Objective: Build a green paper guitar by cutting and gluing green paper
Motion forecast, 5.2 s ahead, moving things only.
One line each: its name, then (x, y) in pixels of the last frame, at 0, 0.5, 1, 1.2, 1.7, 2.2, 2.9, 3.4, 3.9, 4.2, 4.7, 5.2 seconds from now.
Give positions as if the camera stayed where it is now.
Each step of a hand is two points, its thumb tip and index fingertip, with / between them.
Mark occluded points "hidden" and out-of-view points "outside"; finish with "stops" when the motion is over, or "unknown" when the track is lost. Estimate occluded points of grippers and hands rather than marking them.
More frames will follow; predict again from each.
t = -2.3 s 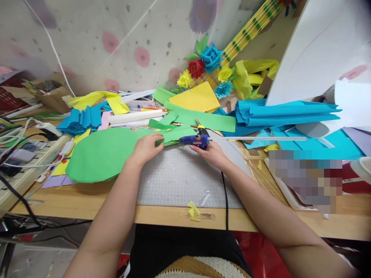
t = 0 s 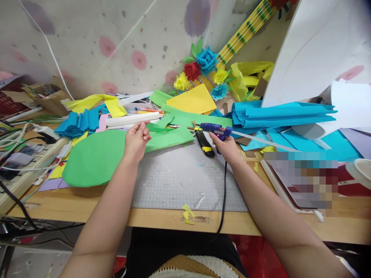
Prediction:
green paper guitar cutout: (115, 154) (116, 154) (116, 154) (116, 154) (116, 154) (117, 155) (114, 154) (114, 154) (114, 154) (114, 154) (115, 153) (112, 148)
blue hot glue gun: (217, 130) (216, 130) (215, 131) (215, 131) (215, 131) (213, 133) (213, 126) (205, 130) (222, 126) (217, 128) (218, 128) (224, 134)
left hand: (148, 123)/(150, 122) (149, 140)/(152, 143) (170, 141)/(165, 138) (173, 148)/(165, 139) (178, 145)/(170, 134) (180, 144)/(170, 132) (191, 142)/(186, 150) (191, 151)/(189, 157) (162, 138)/(158, 137) (160, 147)/(157, 137) (161, 150)/(159, 134) (165, 137)/(160, 130)

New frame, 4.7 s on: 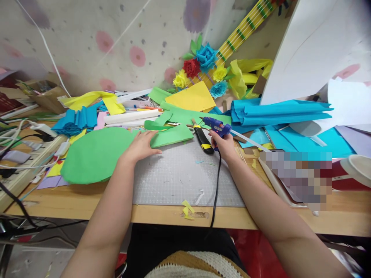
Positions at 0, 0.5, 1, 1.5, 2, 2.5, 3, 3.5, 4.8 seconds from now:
green paper guitar cutout: (114, 151) (111, 145) (119, 149) (113, 147) (127, 148) (132, 153) stops
blue hot glue gun: (217, 126) (223, 132) (225, 129) (222, 128) (225, 125) (212, 133) (186, 142) (190, 142) (176, 142)
left hand: (160, 148)/(159, 131) (164, 135)/(160, 127) (155, 131)/(154, 125) (151, 150)/(150, 134) (153, 128)/(147, 115) (157, 130)/(147, 121) (154, 138)/(145, 127) (156, 140)/(147, 126) (145, 132)/(145, 128)
right hand: (210, 131)/(212, 136) (217, 137)/(220, 138) (218, 135)/(221, 137) (215, 133)/(218, 137) (216, 129)/(219, 135) (203, 138)/(207, 142) (179, 148)/(184, 154) (183, 147)/(187, 153) (168, 145)/(176, 153)

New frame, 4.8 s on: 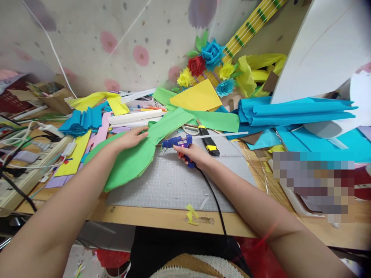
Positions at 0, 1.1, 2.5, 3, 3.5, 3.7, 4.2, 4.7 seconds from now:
green paper guitar cutout: (133, 154) (133, 155) (127, 150) (128, 158) (127, 151) (126, 151) (131, 156) (129, 158)
blue hot glue gun: (180, 143) (179, 142) (196, 134) (193, 135) (192, 137) (192, 136) (194, 135) (197, 141)
left hand: (149, 133)/(149, 128) (146, 130)/(149, 128) (160, 147)/(157, 127) (149, 128)/(146, 137) (156, 149)/(153, 135) (156, 148)/(154, 133) (142, 121)/(143, 126) (147, 130)/(146, 133)
right hand: (171, 146)/(179, 154) (172, 145)/(180, 153) (188, 138)/(193, 141) (185, 140)/(190, 145) (183, 141)/(188, 147) (184, 141)/(189, 146) (184, 139)/(189, 146) (190, 145)/(192, 145)

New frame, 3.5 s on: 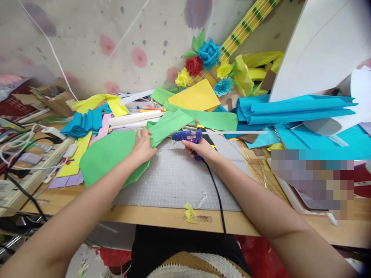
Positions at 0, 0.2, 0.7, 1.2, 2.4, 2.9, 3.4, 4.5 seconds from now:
green paper guitar cutout: (126, 152) (126, 151) (130, 157) (128, 158) (127, 148) (125, 151) (122, 129) (122, 111)
blue hot glue gun: (189, 137) (189, 136) (191, 135) (195, 140) (235, 138) stops
left hand: (155, 149)/(152, 135) (155, 148)/(153, 134) (140, 122)/(142, 127) (145, 130)/(145, 134) (158, 124)/(160, 126) (161, 132)/(154, 125) (154, 128)/(158, 111) (140, 134)/(129, 116)
right hand: (181, 141)/(187, 146) (181, 141)/(187, 146) (182, 139)/(188, 146) (188, 145)/(190, 145) (227, 143)/(232, 147) (229, 147)/(231, 144) (225, 148)/(232, 146) (178, 136)/(186, 128)

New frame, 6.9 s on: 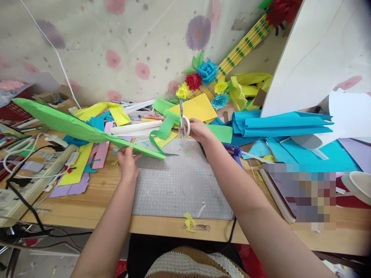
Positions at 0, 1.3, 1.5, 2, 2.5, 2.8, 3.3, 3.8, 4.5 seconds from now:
white-handled scissors: (184, 121) (184, 154) (184, 153) (181, 159) stops
right hand: (183, 124)/(183, 122) (184, 158)/(186, 150) (180, 162)/(185, 151) (179, 166)/(183, 158) (179, 166)/(184, 161) stops

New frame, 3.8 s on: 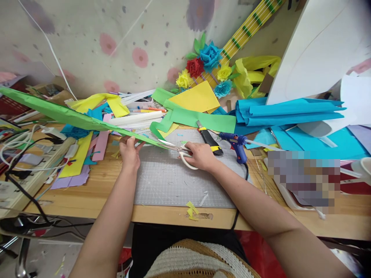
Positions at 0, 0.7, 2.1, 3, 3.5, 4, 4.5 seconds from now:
green paper guitar cutout: (78, 119) (78, 118) (95, 118) (96, 117) (99, 120) (105, 127) (107, 126)
white-handled scissors: (180, 150) (181, 151) (181, 152) (183, 150) (182, 148) (175, 145) (176, 143)
left hand: (135, 136)/(131, 137) (135, 136)/(131, 136) (146, 138)/(142, 137) (146, 138)/(143, 138) (151, 139)/(146, 142) (157, 140)/(154, 143) (159, 141)/(157, 144)
right hand: (180, 155)/(186, 152) (181, 154)/(187, 151) (178, 156)/(187, 152) (180, 154)/(188, 152) (177, 158)/(181, 149) (168, 155)/(179, 144) (173, 157)/(183, 144)

